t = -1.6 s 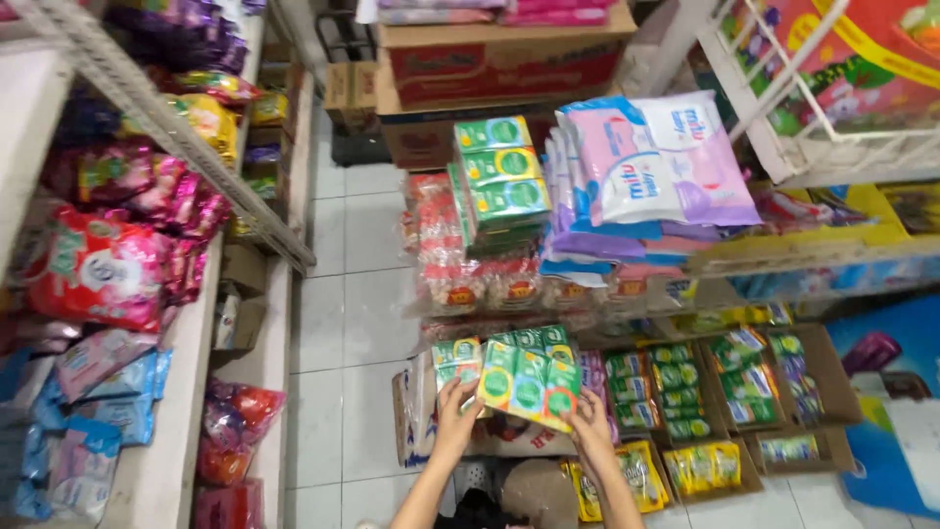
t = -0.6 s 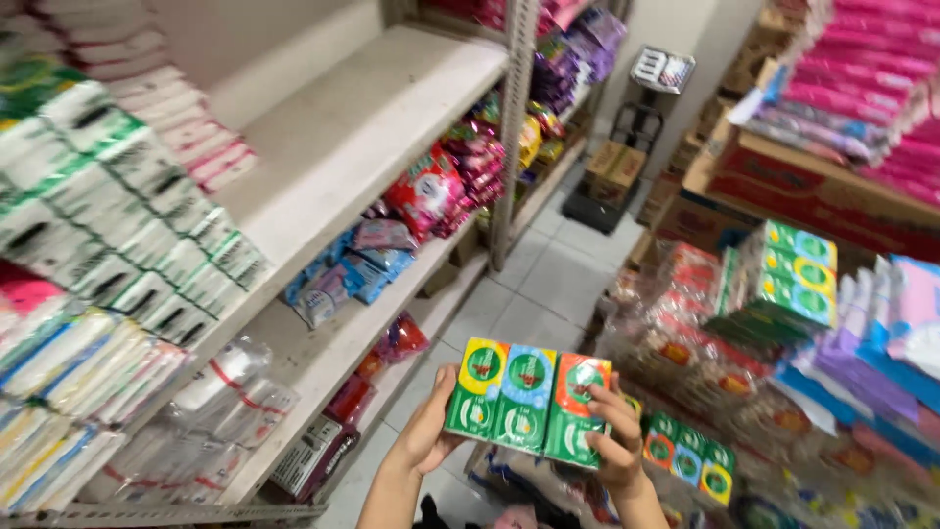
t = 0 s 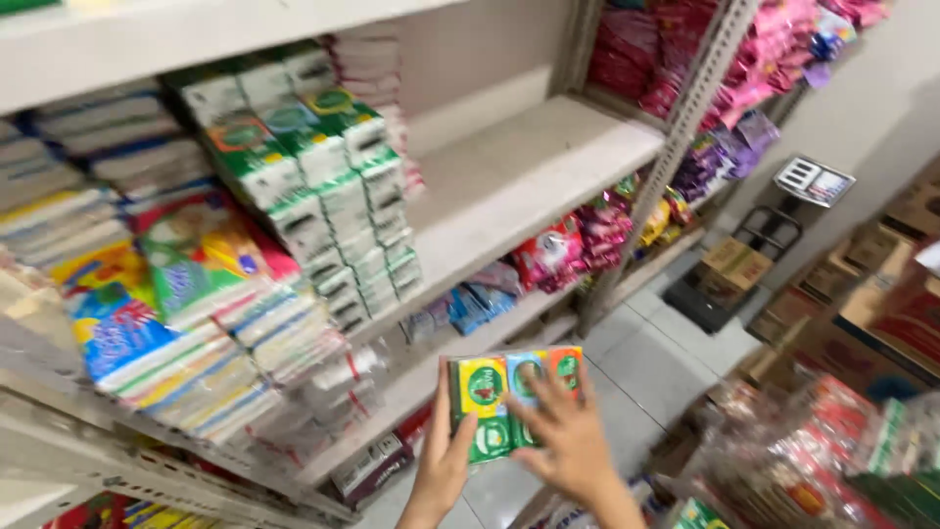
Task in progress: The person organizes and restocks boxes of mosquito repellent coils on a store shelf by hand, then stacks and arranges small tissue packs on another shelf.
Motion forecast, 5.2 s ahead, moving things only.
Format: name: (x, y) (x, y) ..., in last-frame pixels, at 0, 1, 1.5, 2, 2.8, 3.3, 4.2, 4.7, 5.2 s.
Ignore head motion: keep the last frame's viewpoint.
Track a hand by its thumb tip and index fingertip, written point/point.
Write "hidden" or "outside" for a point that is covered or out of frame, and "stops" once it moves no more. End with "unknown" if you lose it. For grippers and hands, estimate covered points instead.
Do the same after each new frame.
green tissue multipack (yellow, blue, orange): (514, 400) (223, 78) (247, 86) hidden hidden hidden (292, 80) stops
green tissue multipack (yellow, orange, yellow): (698, 517) (698, 517) (698, 517) (698, 517) outside outside (529, 383) (473, 355) (488, 280)
left hand: (473, 415)/(443, 360) (272, 173)/(179, 99) (233, 155)/(192, 99) (501, 335)/(510, 315) (718, 517)/(729, 496) (716, 521)/(723, 484) (480, 401)/(481, 377) (440, 375)/(438, 348) (457, 316)/(427, 286)
right hand: (516, 444)/(510, 389) (349, 137)/(362, 84) (344, 167)/(356, 114) (589, 413)/(606, 386) outside outside (467, 421)/(476, 379) (495, 350)/(521, 310) (533, 235)/(526, 221)

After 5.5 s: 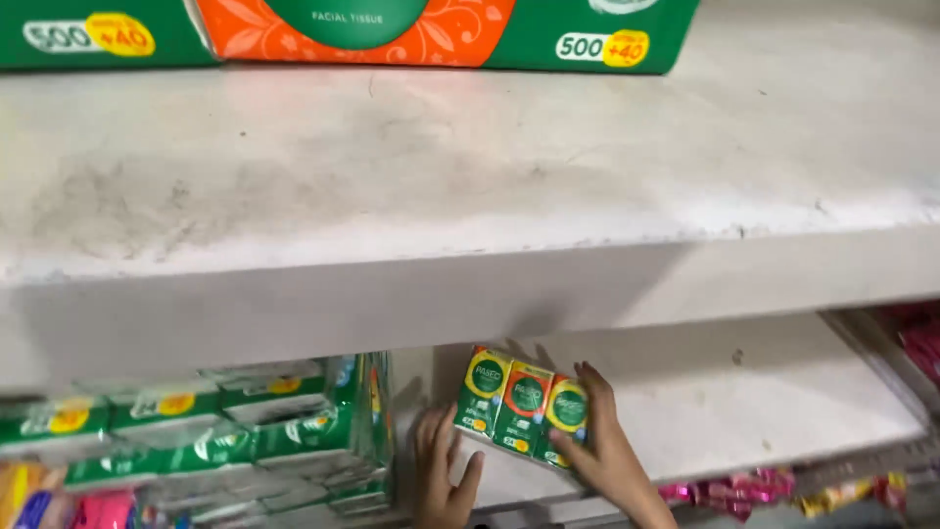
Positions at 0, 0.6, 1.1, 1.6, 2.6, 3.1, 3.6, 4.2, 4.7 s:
green tissue multipack (yellow, orange, yellow): (521, 408) (475, 341) (492, 381) stops
green tissue multipack (blue, yellow, blue): outside outside outside outside outside outside outside outside (515, 362)
left hand: (477, 461)/(447, 413) (496, 413)/(483, 378) (521, 489)/(500, 461) outside outside unknown
right hand: (556, 432)/(584, 371) (513, 382)/(524, 340) (511, 439)/(546, 364) outside outside outside outside outside (571, 402)/(564, 347)

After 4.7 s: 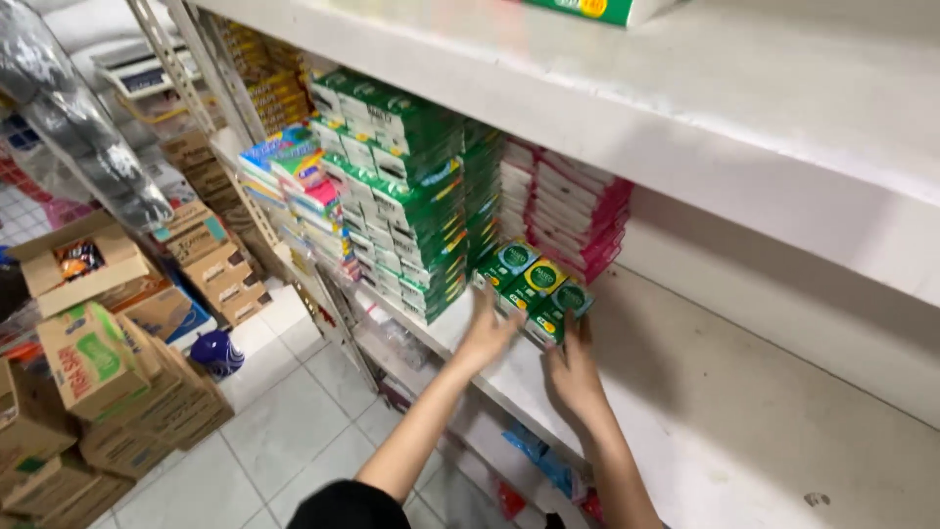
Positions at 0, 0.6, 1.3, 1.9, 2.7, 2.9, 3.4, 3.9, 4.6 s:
green tissue multipack (blue, yellow, blue): (535, 289) (528, 269) (553, 250) stops
green tissue multipack (blue, orange, yellow): outside outside outside outside outside outside outside outside (399, 419)
left hand: (522, 315)/(493, 276) (538, 310)/(498, 267) outside outside outside outside outside outside (371, 478)/(350, 433)
right hand: (550, 338)/(573, 301) (532, 325)/(563, 281) outside/(383, 514) outside outside outside outside outside (407, 485)/(405, 423)

